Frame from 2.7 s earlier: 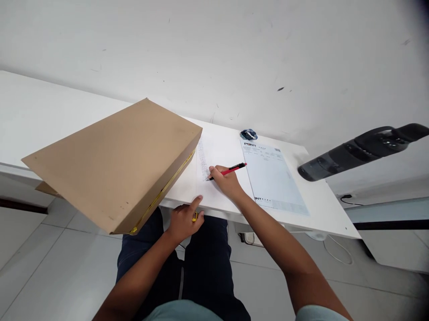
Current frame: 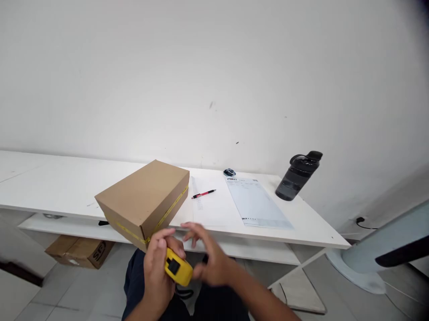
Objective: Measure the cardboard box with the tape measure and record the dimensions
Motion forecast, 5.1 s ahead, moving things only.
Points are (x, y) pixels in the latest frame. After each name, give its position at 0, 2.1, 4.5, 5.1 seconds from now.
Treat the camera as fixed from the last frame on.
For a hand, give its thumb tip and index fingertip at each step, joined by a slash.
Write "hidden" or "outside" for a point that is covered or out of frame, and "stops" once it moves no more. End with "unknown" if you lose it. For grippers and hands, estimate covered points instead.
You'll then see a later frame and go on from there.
yellow tape measure: (178, 267) (183, 187) (188, 211) (182, 184)
left hand: (164, 238)/(174, 232) (76, 187)/(66, 209) (134, 263)/(115, 235) (132, 232)/(112, 213)
right hand: (190, 253)/(189, 214) (185, 197)/(185, 178) (191, 208)/(193, 187) (184, 178)/(179, 173)

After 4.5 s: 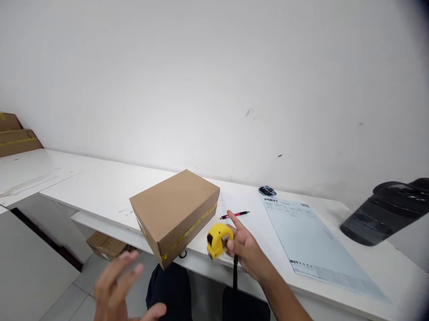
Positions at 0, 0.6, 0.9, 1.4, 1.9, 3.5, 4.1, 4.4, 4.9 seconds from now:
cardboard box with yellow tape: (176, 214) (168, 212) (170, 212) (183, 212) (190, 200) stops
yellow tape measure: (219, 241) (212, 203) (217, 215) (211, 183) (220, 248) outside (228, 294) (230, 277) (235, 277)
red and black pen: (235, 215) (235, 215) (235, 215) (235, 215) (235, 215) (235, 215) (235, 215) (249, 209) (245, 222)
left hand: (157, 299)/(140, 260) (157, 251)/(139, 229) unknown
right hand: (225, 241)/(224, 209) (216, 198)/(209, 189) (223, 208)/(209, 193) (221, 179)/(219, 173) (236, 249)/(217, 220) outside (253, 225)/(240, 210) (251, 208)/(249, 207) (232, 219)/(233, 226)

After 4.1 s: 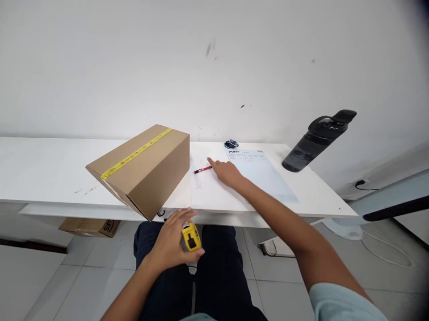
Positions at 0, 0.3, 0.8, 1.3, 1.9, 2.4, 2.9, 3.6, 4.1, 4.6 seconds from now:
yellow tape measure: (192, 237) (196, 223) (200, 222) (200, 223) (200, 223) (201, 223) (201, 223) (201, 223) (200, 223) (191, 217)
red and black pen: (204, 169) (204, 161) (212, 178) (208, 181) (209, 180) (210, 180) (213, 179) (214, 178) (218, 176) (206, 166)
left hand: (197, 250)/(190, 222) (204, 236)/(202, 206) (209, 235)/(203, 209) (211, 233)/(203, 211) (211, 234)/(203, 209) (211, 234)/(204, 208) (212, 235)/(204, 207) (211, 234)/(204, 208) (210, 233)/(204, 207) (202, 228)/(196, 206)
right hand: (214, 178)/(203, 168) (213, 164)/(212, 163) (195, 177)/(197, 183) (193, 181)/(201, 190) (195, 181)/(202, 190) (194, 181)/(201, 189) (198, 180)/(203, 189) (198, 181)/(206, 188) (200, 174)/(205, 183) (217, 170)/(215, 162)

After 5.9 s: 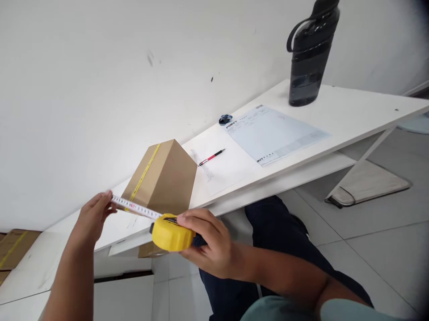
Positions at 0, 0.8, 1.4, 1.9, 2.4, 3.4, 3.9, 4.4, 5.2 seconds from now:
cardboard box with yellow tape: (161, 183) (161, 183) (161, 183) (161, 183) (161, 183) (161, 183) (156, 183) (155, 191) (155, 193)
yellow tape measure: (172, 234) (150, 195) (211, 222) (156, 147) (158, 145) (203, 235) (204, 249) (204, 249) (173, 242)
left hand: (116, 192)/(115, 203) (131, 183)/(125, 196) (89, 217)/(95, 229) (120, 255)/(123, 263) (131, 224)/(131, 216) (197, 269)/(184, 246) (131, 196)/(125, 192) (116, 203)/(124, 205) (135, 281)/(154, 265)
right hand: (177, 247)/(179, 222) (145, 209)/(147, 189) (213, 236)/(220, 204) (172, 133)/(171, 122) (169, 137)/(169, 130) (215, 246)/(205, 229) (210, 251)/(205, 246) (210, 250)/(204, 245) (176, 254)/(177, 231)

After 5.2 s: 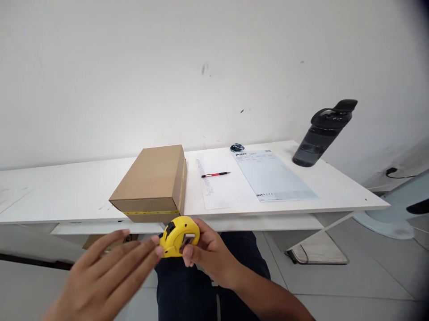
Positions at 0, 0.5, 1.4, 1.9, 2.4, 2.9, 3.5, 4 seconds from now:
yellow tape measure: (180, 236) (202, 185) (195, 242) (206, 275) (214, 233) (216, 221) stops
red and black pen: (216, 175) (216, 175) (216, 175) (216, 175) (211, 169) (224, 186) stops
left hand: (126, 265)/(157, 253) (103, 192)/(106, 191) unknown
right hand: (185, 249)/(180, 227) (201, 193)/(206, 174) (198, 252)/(196, 223) (214, 259)/(205, 259) (217, 173)/(215, 173) (206, 185)/(213, 194) stops

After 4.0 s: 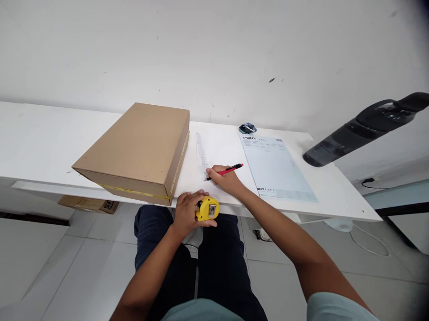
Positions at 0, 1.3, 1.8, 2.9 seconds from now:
yellow tape measure: (208, 209) (207, 209) (206, 209) (184, 256)
red and black pen: (225, 172) (227, 170) (229, 173) (200, 163)
left hand: (217, 226)/(205, 198) (217, 226)/(205, 198) (215, 220)/(202, 195) (167, 273)/(165, 257)
right hand: (205, 169)/(214, 181) (209, 168)/(216, 180) (210, 164)/(212, 170) (171, 293)/(179, 244)

